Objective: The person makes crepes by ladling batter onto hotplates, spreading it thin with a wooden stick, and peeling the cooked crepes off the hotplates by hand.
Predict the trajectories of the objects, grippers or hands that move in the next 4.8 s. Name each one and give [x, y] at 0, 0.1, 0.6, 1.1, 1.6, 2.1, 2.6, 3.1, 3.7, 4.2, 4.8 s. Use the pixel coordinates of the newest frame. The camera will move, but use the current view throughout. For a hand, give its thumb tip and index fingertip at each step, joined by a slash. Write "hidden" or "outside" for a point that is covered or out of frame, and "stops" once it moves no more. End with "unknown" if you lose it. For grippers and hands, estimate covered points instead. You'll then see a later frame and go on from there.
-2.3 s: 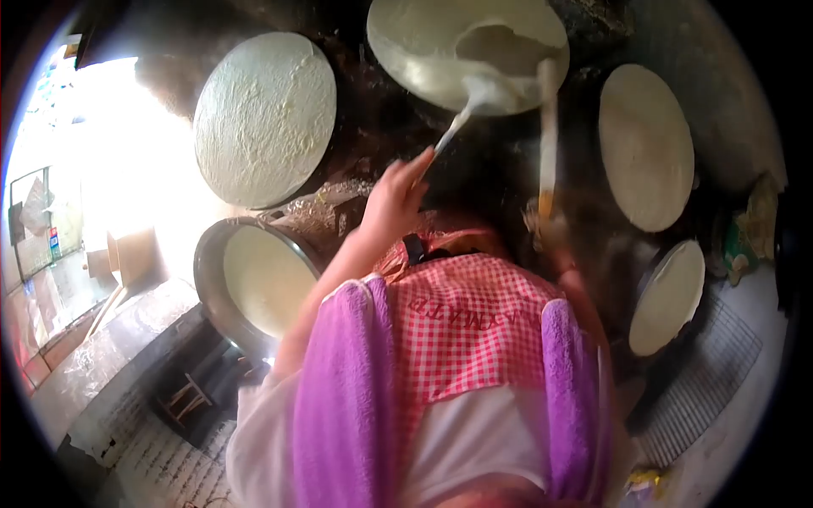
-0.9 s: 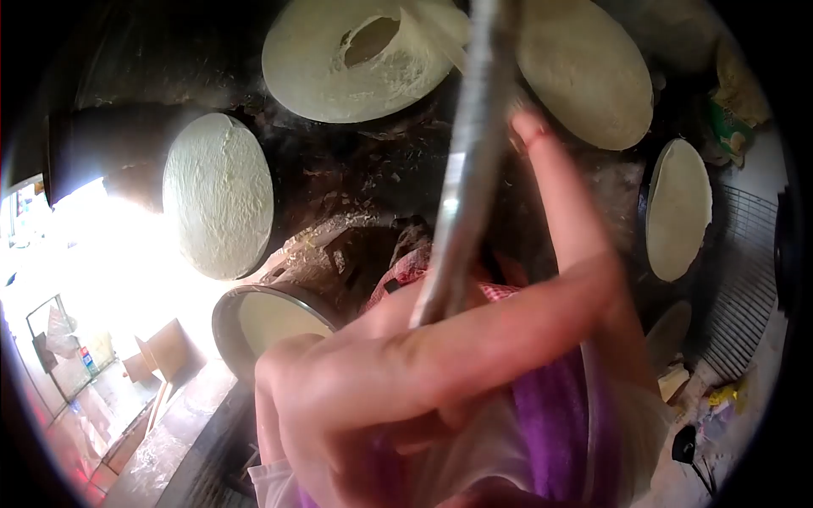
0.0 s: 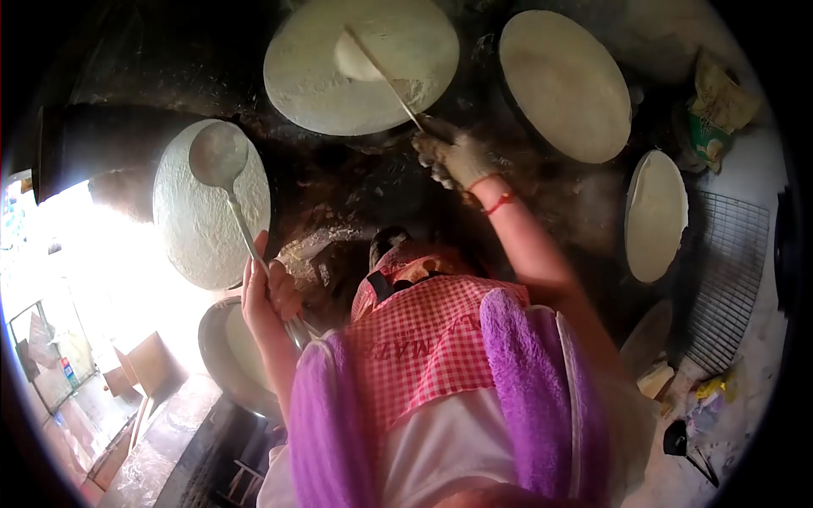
metal ladle: [236, 211] [239, 191] [325, 151] [307, 163] [304, 181] [671, 370] [641, 383] [677, 324] [690, 272] [690, 297] [674, 339]
wooden spreading stick: [384, 79] [432, 80] [467, 95] [472, 90] [380, 226] [638, 377] [620, 390] [645, 373] [647, 367] [655, 353] [648, 358]
left hand: [254, 263]/[262, 234] [265, 251]/[272, 221] [342, 172]/[351, 159] [293, 204]/[327, 169] [292, 242]/[311, 212] [666, 367]/[659, 375] [640, 385]/[634, 382] [665, 332]/[664, 328] [670, 289]/[670, 283] [669, 314]/[669, 308] [655, 353]/[657, 342]
right hand: [424, 138]/[421, 127] [451, 121]/[447, 114] [475, 145]/[464, 135] [473, 124]/[463, 131] [447, 267]/[440, 245] [602, 393]/[607, 386] [592, 400]/[593, 398] [622, 381]/[621, 381] [627, 375]/[625, 372] [631, 374]/[630, 370] [630, 381]/[633, 373]

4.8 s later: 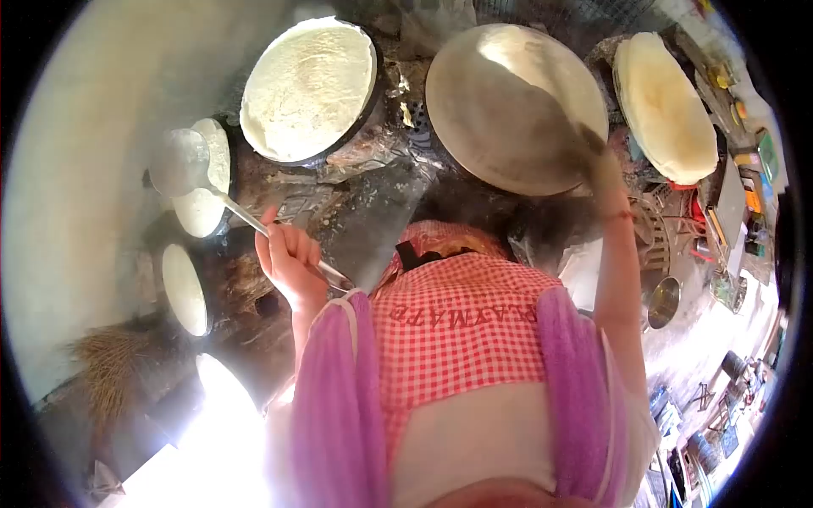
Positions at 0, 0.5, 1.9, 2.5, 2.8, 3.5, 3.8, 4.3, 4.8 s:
metal ladle: [232, 206] [252, 177] [440, 195] [239, 202] [234, 205] [303, 237] [287, 234] [251, 224] [407, 200]
wooden spreading stick: [549, 91] [535, 84] [555, 221] [488, 179] [567, 172] [571, 134] [584, 164] [517, 143] [519, 164]
left hand: [271, 223]/[273, 206] [282, 199]/[285, 182] [408, 229]/[416, 201] [255, 230]/[265, 217] [250, 234]/[261, 219] [324, 266]/[335, 243] [309, 264]/[318, 242] [274, 248]/[280, 233] [412, 228]/[427, 220]
right hand: [574, 145]/[574, 129] [571, 131]/[567, 110] [498, 264]/[504, 263] [480, 227]/[474, 228] [544, 215]/[549, 217] [580, 175]/[580, 176] [560, 212]/[573, 193] [522, 212]/[533, 194] [554, 240]/[556, 219]

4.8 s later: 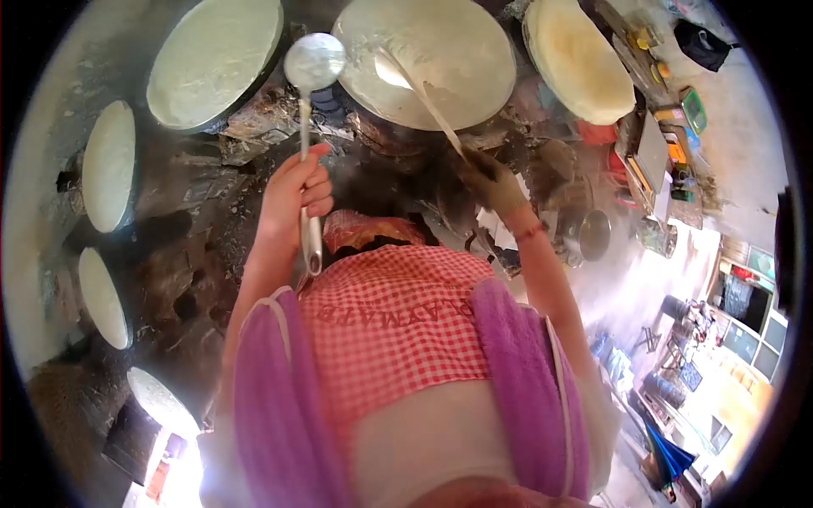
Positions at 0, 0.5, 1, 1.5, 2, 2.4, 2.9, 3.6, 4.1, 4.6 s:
metal ladle: [305, 127] [365, 110] [305, 122] [116, 242] [118, 262] [110, 253] [107, 236] [102, 272] [106, 296] [120, 272]
wooden spreading stick: [423, 99] [401, 94] [318, 98] [249, 110] [211, 90] [215, 103] [229, 72] [131, 102] [147, 37] outside
thin round crepe: [213, 61] [213, 61] [213, 61] [213, 61] [213, 61] [213, 61] [213, 61] [195, 64] [195, 54] [242, 10]
left hand: [311, 156]/[327, 149] [374, 109]/[373, 124] [296, 151]/[328, 134] [131, 277]/[137, 249] [125, 288]/[126, 269] [115, 277]/[117, 258] [110, 265]/[114, 245] [110, 297]/[112, 280] [115, 318]/[115, 300] [127, 300]/[130, 281]
right hand: [467, 169]/[466, 151] [413, 135]/[410, 118] [468, 143]/[471, 121] [302, 152]/[301, 129] [242, 128]/[249, 111] [244, 152]/[256, 139] [242, 112]/[248, 107] [149, 130]/[153, 100] [143, 57]/[149, 38] outside

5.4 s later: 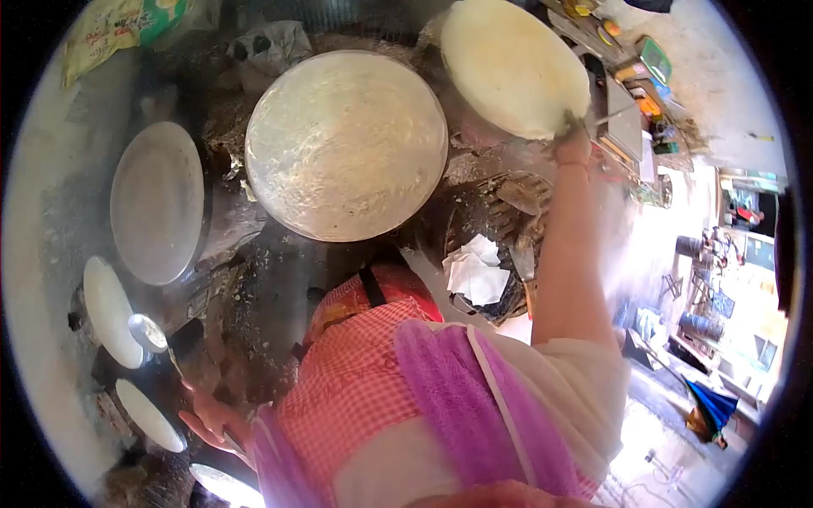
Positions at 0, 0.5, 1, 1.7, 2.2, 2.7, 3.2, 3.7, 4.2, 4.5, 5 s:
metal ladle: [174, 362] [225, 453] outside [341, 475] outside outside outside outside [165, 415] [109, 281] [111, 194]
wooden spreading stick: [610, 118] [434, 392] [299, 500] [317, 476] outside outside outside [249, 478] [232, 386] [234, 258] [178, 200]
left hand: [181, 414]/[183, 378] [240, 469]/[227, 456] outside [343, 474]/[343, 470] outside outside outside outside/[349, 504] [179, 433]/[179, 415] [132, 326]/[117, 308] [113, 207]/[121, 194]
right hand: [567, 108]/[574, 102] [440, 131]/[447, 108] [301, 494]/[295, 488] [316, 478]/[312, 471] outside outside/[322, 504] outside [275, 475]/[261, 466] [251, 342]/[243, 317] [239, 283]/[240, 252] [198, 263]/[207, 240]

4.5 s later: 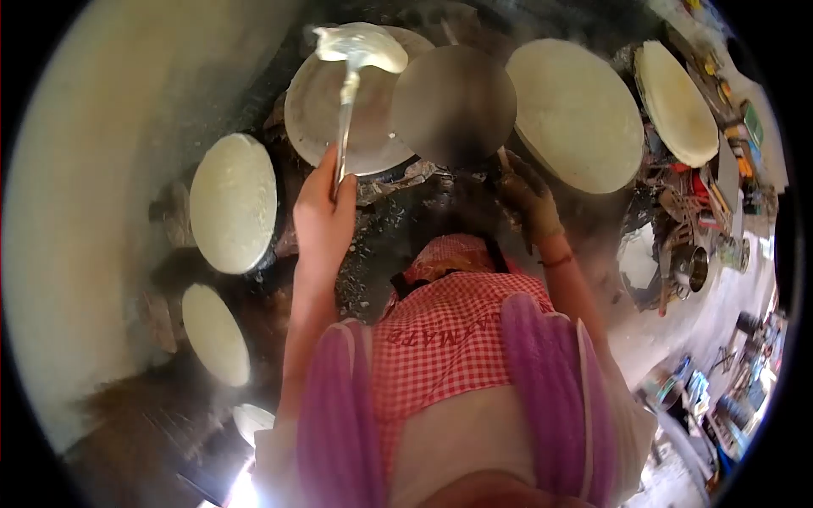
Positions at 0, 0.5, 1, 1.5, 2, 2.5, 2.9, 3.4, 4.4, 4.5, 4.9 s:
metal ladle: [347, 108] [332, 53] [264, 162] [246, 187] [346, 163] [293, 195] [233, 253] [217, 268] [225, 195] [243, 180] [288, 177]
wooden spreading stick: [503, 157] [427, 90] [393, 92] [363, 72] [412, 79] [363, 72] [333, 81] [379, 76] [325, 89] [334, 111] [342, 119]
left hand: [346, 177]/[333, 148] [332, 66]/[345, 60] [270, 194]/[278, 181] [263, 220]/[263, 204] [353, 216]/[346, 199] [332, 229]/[318, 219] [269, 265]/[261, 256] [253, 271]/[245, 264] [252, 221]/[245, 213] [267, 219]/[256, 210] [311, 222]/[292, 204]
right hand: [504, 181]/[505, 156] [433, 156]/[444, 140] [407, 137]/[416, 126] [400, 124]/[411, 111] [454, 94]/[450, 93] [409, 96]/[410, 90] [390, 103]/[391, 97] [422, 89]/[417, 83] [397, 87]/[389, 80] [403, 106]/[392, 96] [411, 120]/[403, 109]

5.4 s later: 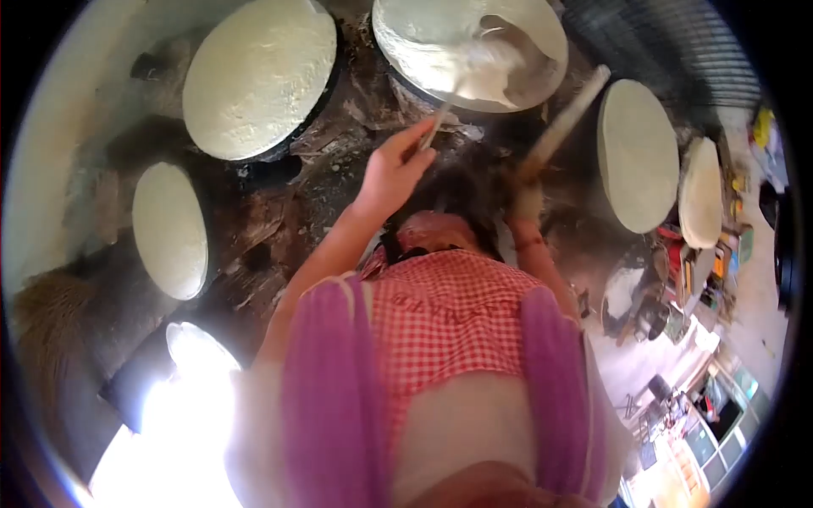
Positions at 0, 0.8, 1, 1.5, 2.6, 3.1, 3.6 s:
metal ladle: [445, 108] [201, 220] [207, 212] [330, 169] [497, 109] [419, 158] [307, 414]
wooden spreading stick: [565, 121] [528, 91] [487, 104] [531, 49] hidden [522, 60] [376, 219]
left hand: [425, 160]/[426, 127] [229, 243]/[230, 222] [238, 238]/[240, 215] [370, 211]/[360, 184] [494, 140]/[494, 137] [429, 232]/[442, 186] [327, 418]/[324, 407]
right hand: [501, 174]/[503, 170] [525, 137]/[525, 146] [519, 163]/[529, 157] [553, 107]/[547, 111] [517, 153]/[512, 136] [534, 127]/[527, 113] [442, 252]/[435, 241]

